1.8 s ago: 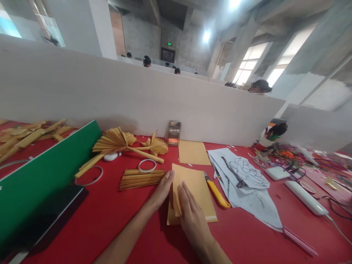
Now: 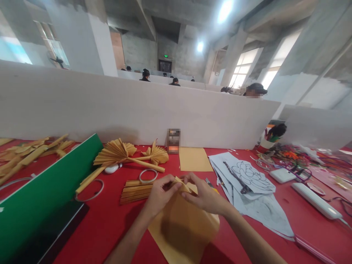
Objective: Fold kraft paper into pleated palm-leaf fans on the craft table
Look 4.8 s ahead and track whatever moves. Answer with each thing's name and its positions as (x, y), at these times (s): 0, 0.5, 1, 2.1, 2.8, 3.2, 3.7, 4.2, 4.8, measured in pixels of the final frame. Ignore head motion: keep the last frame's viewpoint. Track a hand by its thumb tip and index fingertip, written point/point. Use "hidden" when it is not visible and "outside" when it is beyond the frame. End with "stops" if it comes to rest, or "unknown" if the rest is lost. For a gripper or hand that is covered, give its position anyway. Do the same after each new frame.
large kraft paper sheet: (183, 222) (164, 188) (168, 176) (163, 167) (163, 159) (170, 165) (171, 169) (169, 166) (175, 159)
left hand: (181, 182)/(179, 188) (172, 159)/(169, 162) (167, 151)/(166, 155) (152, 146)/(151, 147) (153, 145)/(152, 146) (167, 154)/(169, 154) (166, 153)/(167, 156) (157, 150)/(157, 150) (148, 143)/(148, 141)
right hand: (184, 192)/(184, 186) (173, 162)/(170, 159) (175, 158)/(174, 162) (185, 156)/(183, 160) (184, 151)/(181, 148) (176, 155)/(174, 161) (176, 156)/(173, 162) (180, 155)/(178, 161) (191, 148)/(187, 152)

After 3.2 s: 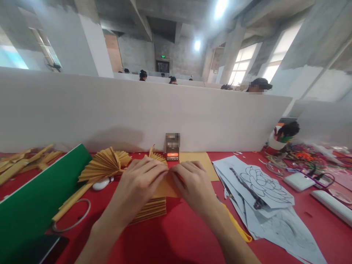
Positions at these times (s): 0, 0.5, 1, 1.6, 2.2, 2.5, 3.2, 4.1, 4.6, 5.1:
large kraft paper sheet: (167, 185) (168, 190) (166, 187) (174, 177) (175, 175) (175, 174) (174, 175) (160, 204) (165, 166) (160, 190)
left hand: (163, 171)/(166, 171) (161, 170)/(163, 172) (150, 166)/(150, 165) (139, 157)/(140, 153) (150, 161)/(149, 156) (150, 160)/(148, 157) (153, 164)/(150, 161) (159, 162)/(163, 168) (149, 156)/(152, 155) (146, 159)/(150, 162)
right hand: (175, 170)/(172, 178) (175, 173)/(172, 180) (180, 171)/(177, 179) (193, 162)/(189, 167) (194, 159)/(191, 163) (195, 158)/(191, 162) (196, 157)/(192, 159) (190, 161)/(188, 164) (196, 154)/(193, 167) (190, 155)/(189, 171)

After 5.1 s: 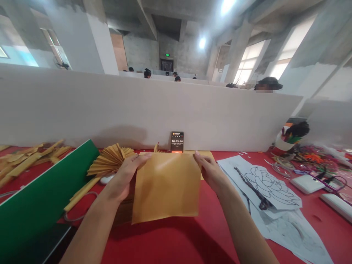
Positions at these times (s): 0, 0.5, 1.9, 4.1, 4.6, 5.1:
large kraft paper sheet: (167, 186) (167, 179) (171, 187) (164, 195) (173, 167) (171, 161)
left hand: (153, 155)/(157, 158) (158, 163)/(161, 159) (167, 164)/(167, 168) (146, 150)/(152, 153) (158, 158)/(151, 143) (161, 164)/(158, 151)
right hand: (196, 152)/(195, 168) (189, 158)/(186, 164) (183, 166)/(179, 172) (189, 166)/(185, 164) (196, 152)/(200, 142) (193, 160)/(190, 152)

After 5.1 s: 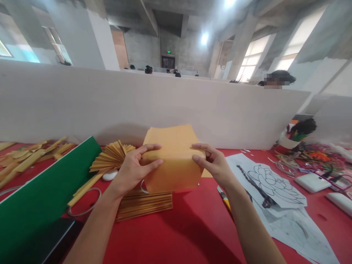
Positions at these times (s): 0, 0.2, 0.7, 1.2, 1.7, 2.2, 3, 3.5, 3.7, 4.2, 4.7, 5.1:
large kraft paper sheet: (173, 158) (169, 171) (171, 171) (175, 173) (180, 172) (187, 171) (191, 175) (183, 178) (184, 178) (190, 182) (174, 164) (173, 164)
left hand: (163, 160)/(160, 147) (159, 155)/(155, 148) (163, 158)/(165, 155) (174, 161)/(176, 163) (163, 156)/(164, 157) (152, 152)/(153, 152) (174, 161)/(179, 155) (181, 165)/(184, 165) (181, 165)/(184, 165) (180, 164)/(183, 166) (159, 150)/(162, 151) (158, 149)/(159, 149)
right hand: (195, 156)/(192, 148) (196, 156)/(193, 151) (188, 159)/(186, 161) (182, 162)/(179, 164) (195, 155)/(194, 157) (207, 149)/(207, 151) (198, 156)/(196, 157) (190, 168)/(187, 169) (191, 168)/(188, 170) (200, 166)/(198, 169) (200, 161)/(196, 151) (193, 160)/(190, 144)

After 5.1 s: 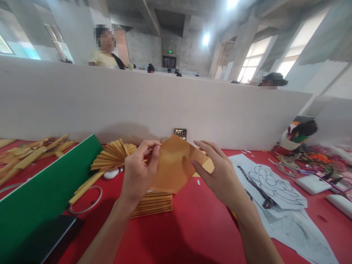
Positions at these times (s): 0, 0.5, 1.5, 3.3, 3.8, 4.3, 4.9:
large kraft paper sheet: (175, 164) (174, 166) (173, 167) (204, 189) (177, 171) (181, 174) (177, 155)
left hand: (160, 147)/(161, 148) (160, 148)/(162, 148) (160, 148)/(162, 148) (173, 171)/(180, 161) (169, 157)/(167, 153) (167, 156)/(157, 149) (164, 155)/(161, 150)
right hand: (195, 159)/(193, 144) (194, 159)/(190, 153) (190, 160)/(187, 144) (212, 148)/(206, 143) (200, 155)/(202, 143) (199, 155)/(200, 152) (198, 159)/(196, 153)

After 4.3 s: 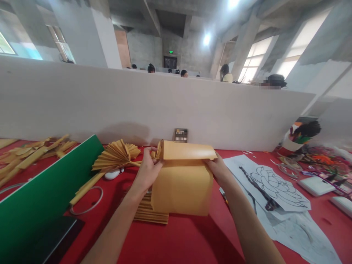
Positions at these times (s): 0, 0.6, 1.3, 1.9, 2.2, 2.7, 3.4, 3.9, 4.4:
large kraft paper sheet: (183, 175) (179, 156) (178, 165) (182, 188) (164, 159) (161, 171) (165, 188) (185, 241) (180, 253)
accordion-pleated kraft paper strip: (145, 210) (145, 210) (145, 210) (145, 210) (145, 210) (145, 210) (145, 210) (127, 207) (131, 200)
left hand: (169, 157)/(159, 149) (167, 155)/(163, 150) (160, 148)/(159, 148) (178, 158)/(178, 161) (137, 139)/(134, 140) (150, 142)/(147, 143) (169, 168)/(170, 159) (180, 196)/(167, 203) (154, 209)/(149, 223)
right hand: (201, 156)/(202, 152) (201, 160)/(198, 154) (205, 152)/(202, 150) (190, 162)/(186, 164) (224, 148)/(221, 150) (175, 192)/(183, 149) (201, 159)/(195, 160) (222, 194)/(218, 179) (187, 222)/(180, 200)

